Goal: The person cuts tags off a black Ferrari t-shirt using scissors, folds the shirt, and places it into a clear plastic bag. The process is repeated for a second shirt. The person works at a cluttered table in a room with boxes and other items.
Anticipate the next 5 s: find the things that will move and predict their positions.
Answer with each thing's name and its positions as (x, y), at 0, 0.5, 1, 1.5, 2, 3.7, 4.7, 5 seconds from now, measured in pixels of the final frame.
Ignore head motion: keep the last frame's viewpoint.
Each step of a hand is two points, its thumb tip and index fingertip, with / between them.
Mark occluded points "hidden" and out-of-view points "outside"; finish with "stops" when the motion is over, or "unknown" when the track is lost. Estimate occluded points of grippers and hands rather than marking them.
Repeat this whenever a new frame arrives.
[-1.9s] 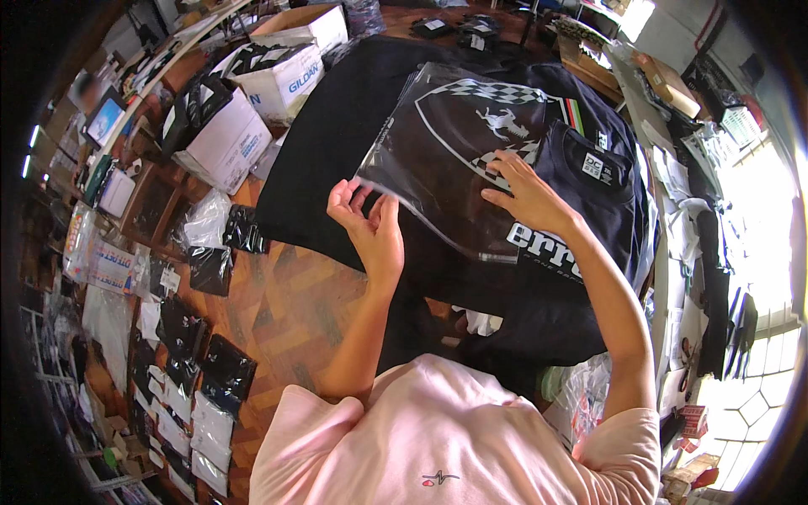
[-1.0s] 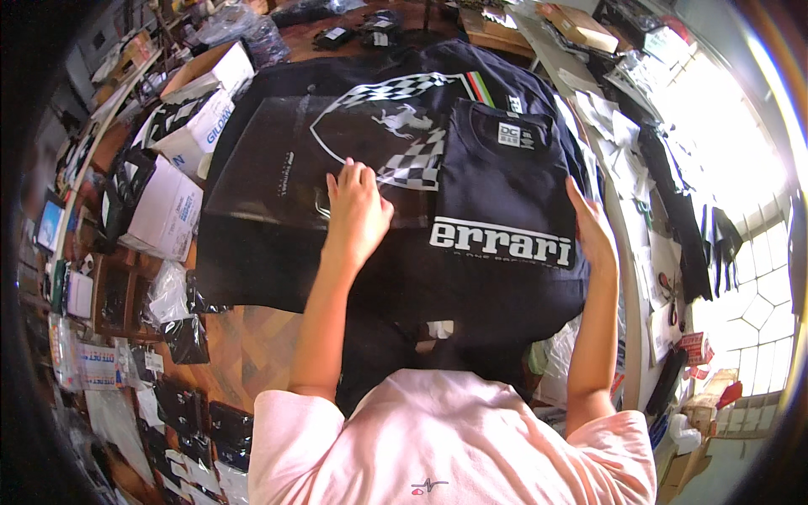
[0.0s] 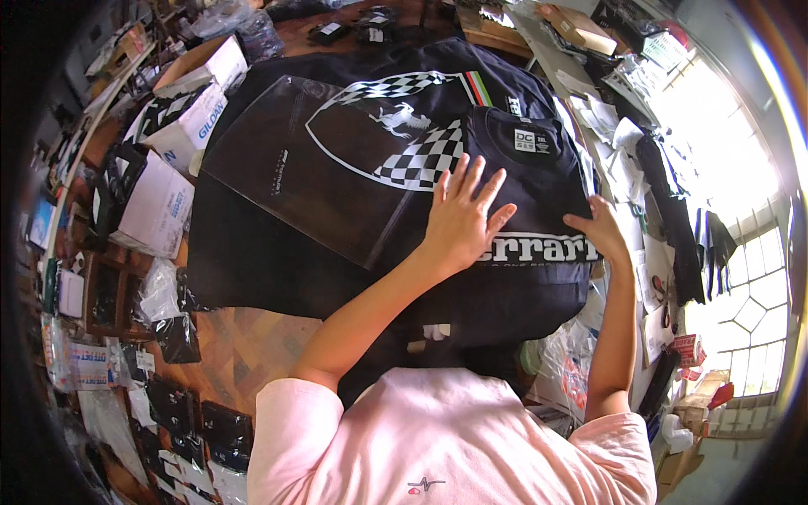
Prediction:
clear plastic bag: (318, 164) (318, 164) (306, 160) (302, 164) (303, 156) (430, 126) (414, 134) (407, 117)
folded black Ferrari t-shirt: (528, 189) (498, 180) (505, 179) (541, 184) (546, 182) (558, 191) (526, 226) (510, 225)
left hand: (508, 211)/(497, 174) (468, 232)/(458, 210) (377, 212)/(370, 193) (361, 206)/(356, 197) (371, 203)/(366, 193) (427, 200)/(420, 185) (443, 191)/(437, 187) (429, 164)/(426, 159)
right hand: (563, 216)/(582, 198) (486, 207)/(505, 191) (494, 219)/(509, 183) (552, 203)/(563, 172) (558, 206)/(569, 183) (572, 236)/(569, 212) (568, 281)/(563, 247) (561, 265)/(555, 227)

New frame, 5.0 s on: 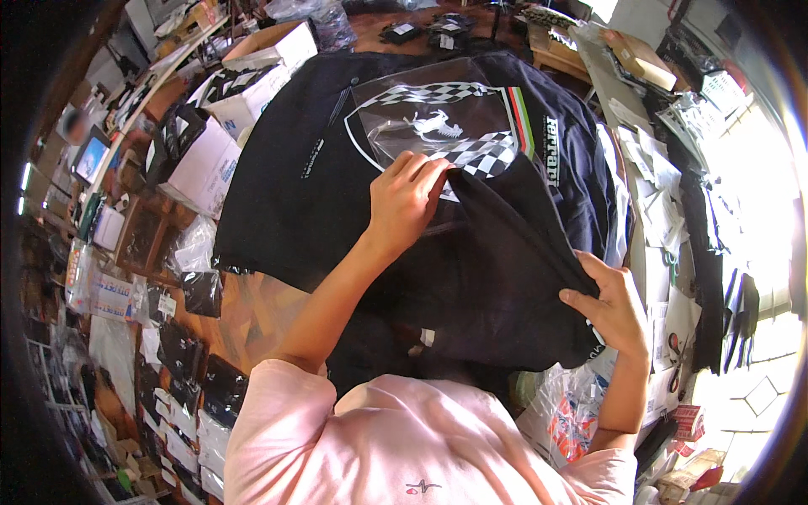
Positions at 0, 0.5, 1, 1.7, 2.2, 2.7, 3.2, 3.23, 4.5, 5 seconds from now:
clear plastic bag: (432, 124) (421, 110) (432, 104) (443, 92) (430, 107) (362, 129) (369, 127) (369, 125) (390, 157) (390, 153)
folded black Ferrari t-shirt: (520, 246) (496, 231) (504, 229) (520, 206) (498, 195) (443, 200) (449, 198) (450, 198) (405, 181) (411, 190)
left hand: (446, 171)/(444, 167) (447, 154)/(451, 141) (465, 171)/(473, 153) (449, 166)/(445, 152) (416, 186)/(385, 148) (410, 232)/(388, 184) (426, 120)/(427, 116) (432, 123)/(435, 122) (389, 248)/(346, 215) (413, 214)/(418, 180)
right hand: (563, 299)/(565, 257) (544, 283)/(526, 239) (558, 254)/(534, 216) (551, 224)/(550, 193) (535, 212)/(530, 180) (492, 220)/(472, 188) (457, 235)/(477, 179) (461, 231)/(483, 187) (447, 188)/(455, 168) (470, 205)/(463, 171)

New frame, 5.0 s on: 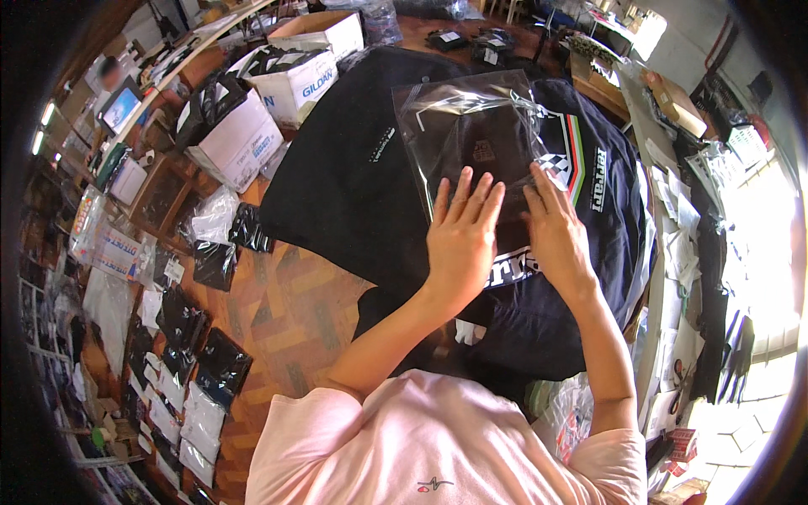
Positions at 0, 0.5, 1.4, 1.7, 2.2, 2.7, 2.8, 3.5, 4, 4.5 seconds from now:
clear plastic bag: (472, 154) (491, 165) (484, 138) (479, 139) (520, 79) (519, 50) (511, 135) (508, 168) (510, 177) (499, 180)
folded black Ferrari t-shirt: (486, 192) (496, 190) (485, 153) (483, 152) (514, 85) (517, 59) (509, 120) (508, 161) (509, 169) (500, 175)
left hand: (487, 214)/(499, 184) (513, 233)/(524, 195) (432, 164)/(435, 151) (432, 170)/(431, 163) outside (431, 20)/(433, 20) (443, 180)/(447, 166) (513, 236)/(517, 225) (503, 216)/(478, 182) (445, 127)/(410, 93)
right hand: (533, 215)/(531, 184) (541, 236)/(534, 214) (554, 168)/(555, 165) (550, 169)/(552, 164) (644, 39)/(642, 45) (649, 74)/(640, 70) (604, 173)/(604, 168) (517, 250)/(514, 212) (483, 216)/(493, 174) (492, 262)/(493, 216)

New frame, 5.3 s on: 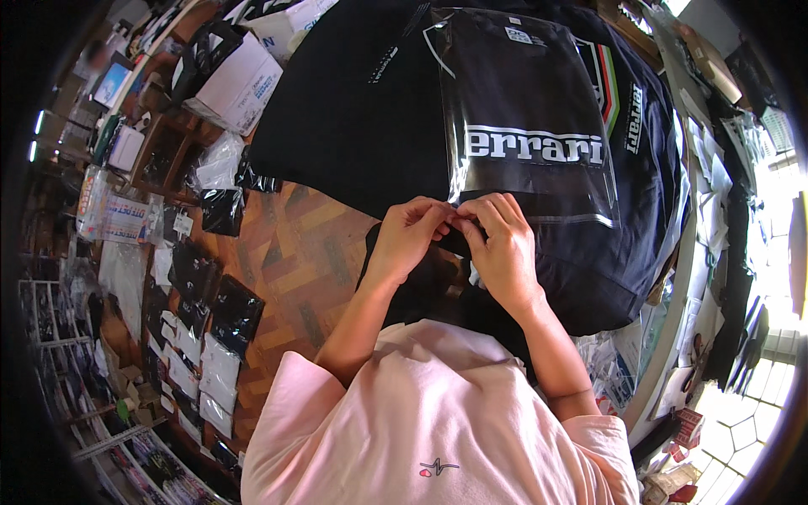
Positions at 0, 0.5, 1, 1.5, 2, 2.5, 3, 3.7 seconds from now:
thin adhesive backing strip: (537, 218) (539, 219) (533, 221) (537, 220) (535, 221) (598, 263) hidden hidden
left hand: (446, 206)/(454, 213) (449, 208)/(454, 219) (442, 206)/(450, 216) (444, 207)/(450, 217) (447, 205)/(454, 219) (436, 207)/(442, 222) (394, 195)/(395, 200) (426, 175)/(435, 166)
right hand: (464, 222)/(466, 214) (471, 227)/(464, 217) (584, 266)/(592, 259) (464, 227)/(459, 209) (465, 231)/(462, 213) (623, 309)/(625, 302) (602, 361)/(610, 364) (589, 204)/(584, 179)

